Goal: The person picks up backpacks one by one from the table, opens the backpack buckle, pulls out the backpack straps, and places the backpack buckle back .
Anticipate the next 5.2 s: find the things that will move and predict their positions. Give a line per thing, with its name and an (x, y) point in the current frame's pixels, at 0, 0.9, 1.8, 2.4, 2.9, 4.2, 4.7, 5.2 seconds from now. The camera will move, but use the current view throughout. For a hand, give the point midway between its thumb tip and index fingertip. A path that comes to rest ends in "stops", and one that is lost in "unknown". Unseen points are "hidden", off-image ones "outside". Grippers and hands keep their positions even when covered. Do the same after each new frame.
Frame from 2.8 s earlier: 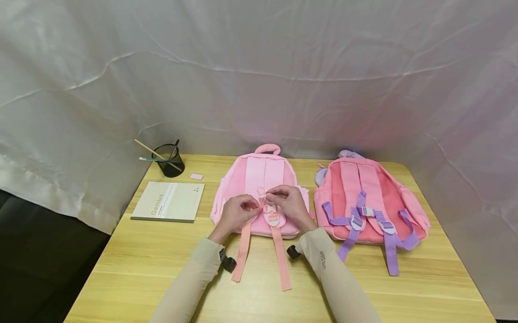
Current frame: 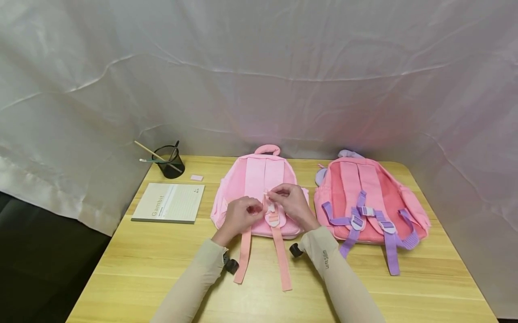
left hand: (265, 211) (266, 210) (267, 208) (265, 207) (263, 204) (247, 204) stops
right hand: (270, 194) (273, 192) (275, 193) (281, 187) (288, 180) (293, 186) stops

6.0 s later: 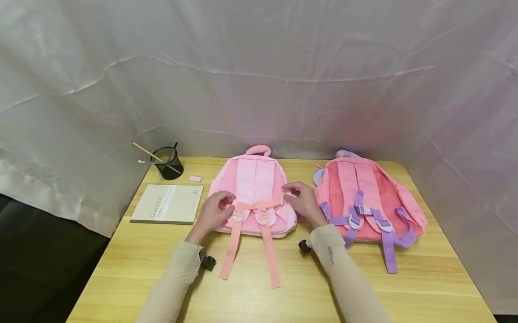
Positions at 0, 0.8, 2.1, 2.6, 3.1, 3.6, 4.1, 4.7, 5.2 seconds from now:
coral pink backpack with purple straps: (364, 199) (364, 199) (352, 198) (343, 198) stops
left hand: (236, 203) (237, 195) (326, 223) (316, 217) (339, 209) stops
right hand: (285, 191) (306, 186) (391, 201) (381, 201) (349, 209) (343, 210) stops

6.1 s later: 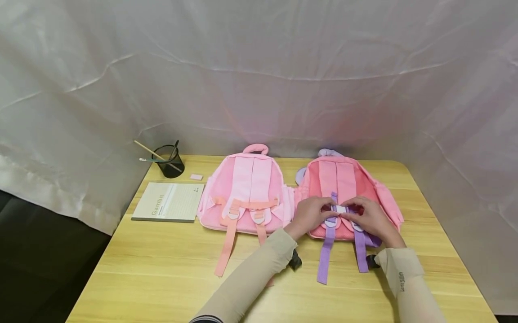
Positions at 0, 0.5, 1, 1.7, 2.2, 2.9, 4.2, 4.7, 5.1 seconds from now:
right hand: (342, 210) (344, 211) (343, 212) (348, 211) (350, 210) (348, 211) (346, 200) (340, 204) (341, 205)

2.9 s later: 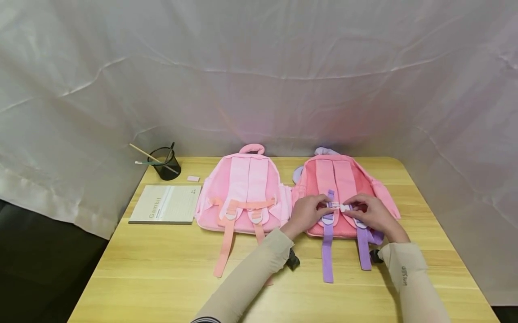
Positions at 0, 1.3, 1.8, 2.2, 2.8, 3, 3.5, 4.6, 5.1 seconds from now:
right hand: (346, 209) (343, 197) (337, 202) stops

